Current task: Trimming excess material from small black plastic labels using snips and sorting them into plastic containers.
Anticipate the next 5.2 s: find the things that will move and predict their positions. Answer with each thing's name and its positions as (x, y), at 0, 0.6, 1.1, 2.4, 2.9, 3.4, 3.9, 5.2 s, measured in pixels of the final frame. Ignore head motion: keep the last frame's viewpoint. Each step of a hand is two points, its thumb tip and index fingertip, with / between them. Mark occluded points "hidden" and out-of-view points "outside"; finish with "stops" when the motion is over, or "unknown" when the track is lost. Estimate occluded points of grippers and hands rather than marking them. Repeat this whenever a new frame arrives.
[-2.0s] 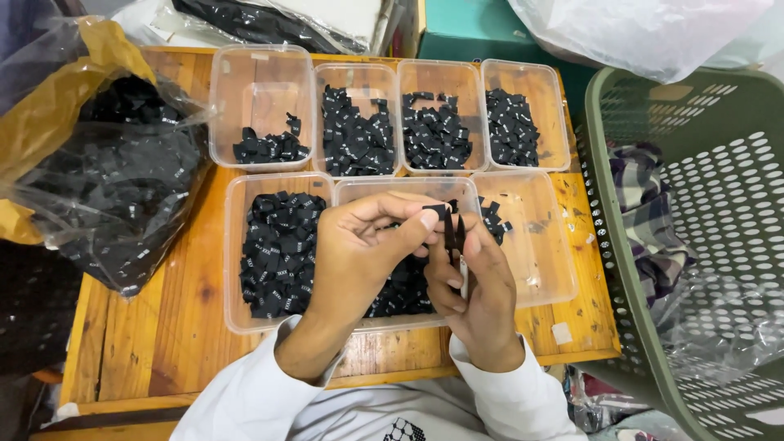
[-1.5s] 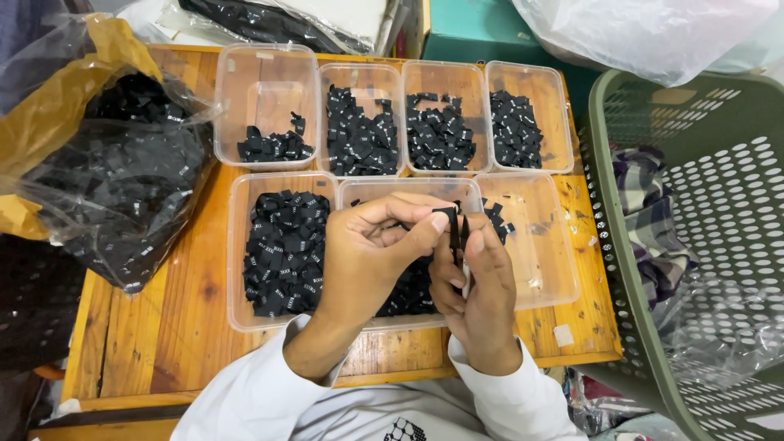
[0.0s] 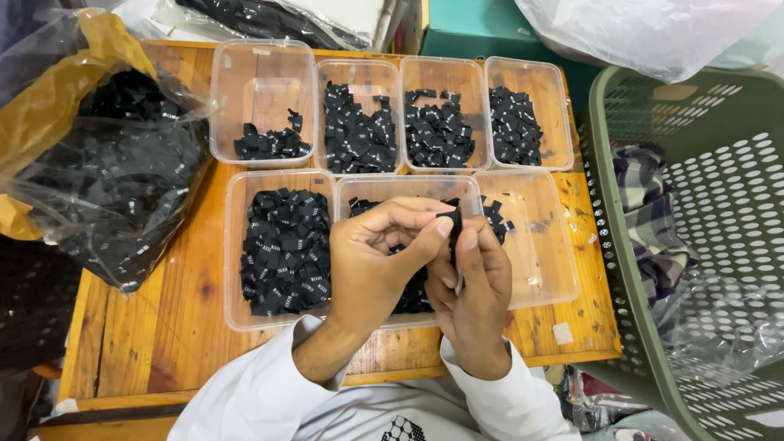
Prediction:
thread snips with black blades: (456, 251) (455, 251) (455, 253) (455, 254) (477, 244) (498, 240) (471, 250) (451, 249)
small black label: (447, 218) (445, 217) (445, 219) (446, 220) (443, 215) (461, 229) (439, 217) (441, 216)
left hand: (442, 225)/(441, 222) (439, 224)/(438, 222) (441, 226)/(441, 224) (442, 227)/(441, 228) (436, 222)/(435, 226) (454, 234)/(459, 232) (431, 220)/(433, 226) (441, 223)/(438, 218)
right hand: (471, 233)/(452, 257) (469, 236)/(449, 254) (468, 236)/(453, 259) (468, 235)/(451, 255) (490, 231)/(454, 221) (473, 233)/(471, 244) (493, 230)/(450, 221) (473, 234)/(439, 232)

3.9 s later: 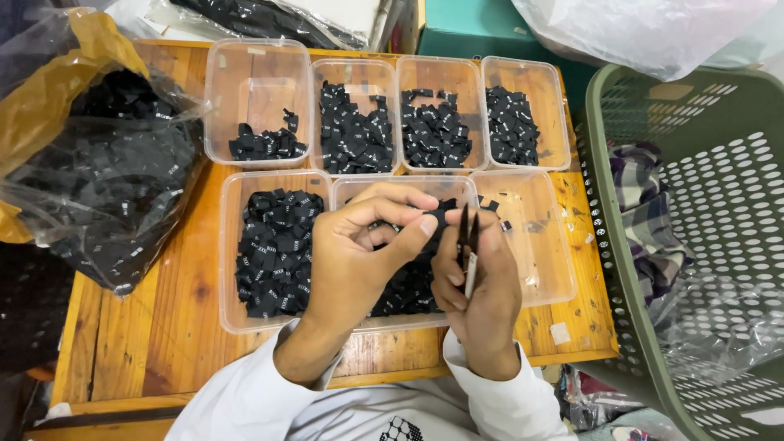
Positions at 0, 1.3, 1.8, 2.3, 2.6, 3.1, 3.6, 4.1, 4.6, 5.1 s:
thread snips with black blades: (468, 250) (448, 249) (446, 248) (450, 249) (446, 250) (446, 250) (452, 250) stops
left hand: (428, 220)/(429, 227) (438, 223)/(434, 218) (433, 221)/(430, 216) (433, 222)/(429, 216) (429, 219)/(426, 215) (434, 220)/(430, 215) (437, 223)/(435, 218) (444, 227)/(440, 222) stops
right hand: (490, 230)/(447, 221) (469, 234)/(435, 232) (467, 236)/(431, 233) (470, 236)/(432, 231) (466, 237)/(428, 233) (465, 237)/(431, 237) (474, 235)/(434, 234) (474, 234)/(438, 237) stops

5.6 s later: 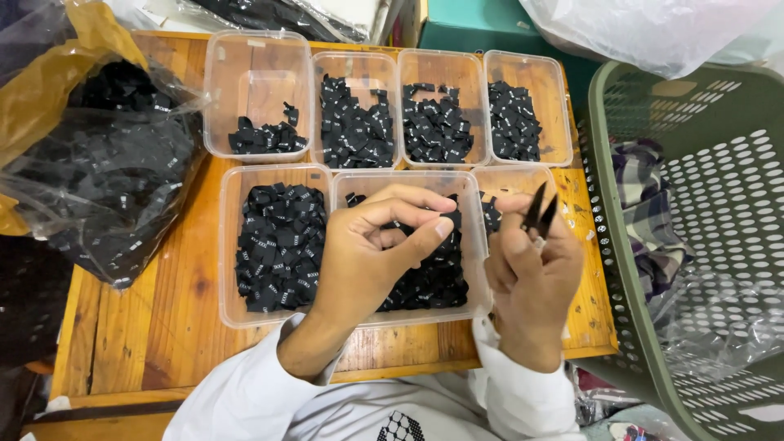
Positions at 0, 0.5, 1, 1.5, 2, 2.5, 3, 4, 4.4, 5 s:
thread snips with black blades: (535, 227) (504, 220) (499, 222) (507, 214) (499, 224) (495, 222) (494, 224) (442, 237) (450, 240) (443, 238)
small black label: (454, 217) (459, 217) (454, 220) (453, 219) (452, 218) (448, 219) (450, 218) (427, 203) stops
left hand: (449, 227)/(447, 221) (438, 211)/(447, 207) (453, 234)/(456, 208) (446, 231)/(447, 204) (447, 232)/(447, 204) (436, 232)/(438, 218) (442, 233)/(441, 219) (428, 208)/(429, 205) stops
right hand: (508, 227)/(497, 201) (469, 221)/(470, 215) (466, 221)/(466, 215) (483, 213)/(469, 204) (461, 224)/(463, 215) (460, 225)/(459, 212) (459, 224)/(462, 215) (466, 224)/(432, 215) (474, 219)/(429, 198) (464, 223)/(424, 207)

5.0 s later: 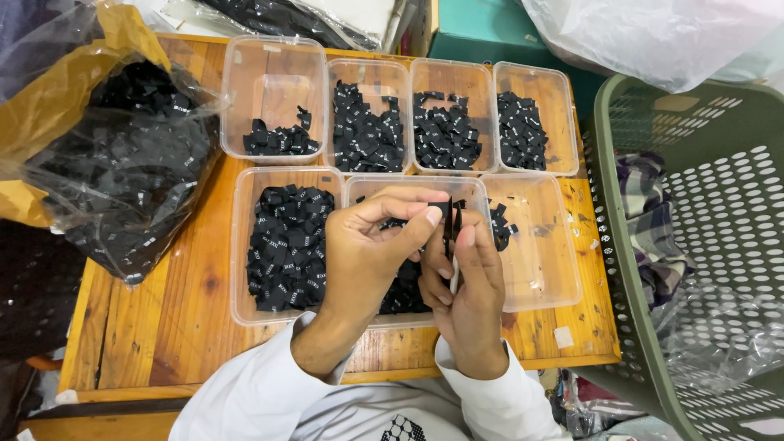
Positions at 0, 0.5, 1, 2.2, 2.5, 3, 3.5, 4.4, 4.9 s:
thread snips with black blades: (452, 243) (450, 244) (446, 244) (446, 246) (449, 247) (450, 247) (452, 246) (489, 240) (503, 233)
small black label: (439, 209) (438, 209) (436, 206) (439, 210) (441, 210) (443, 213) (444, 213) (443, 210) (469, 227)
left hand: (438, 214)/(437, 211) (439, 214)/(437, 212) (437, 211)/(434, 208) (441, 213)/(439, 213) (443, 215)/(439, 213) (447, 217)/(443, 215) (447, 218)/(443, 214) (441, 213)/(440, 215) (464, 234)/(463, 213)
right hand: (474, 229)/(434, 212) (473, 230)/(435, 216) (464, 230)/(430, 221) (464, 230)/(436, 228) (470, 229)/(439, 229) (471, 230)/(443, 231) (473, 228)/(445, 235) (505, 225)/(471, 208) (477, 228)/(473, 224)

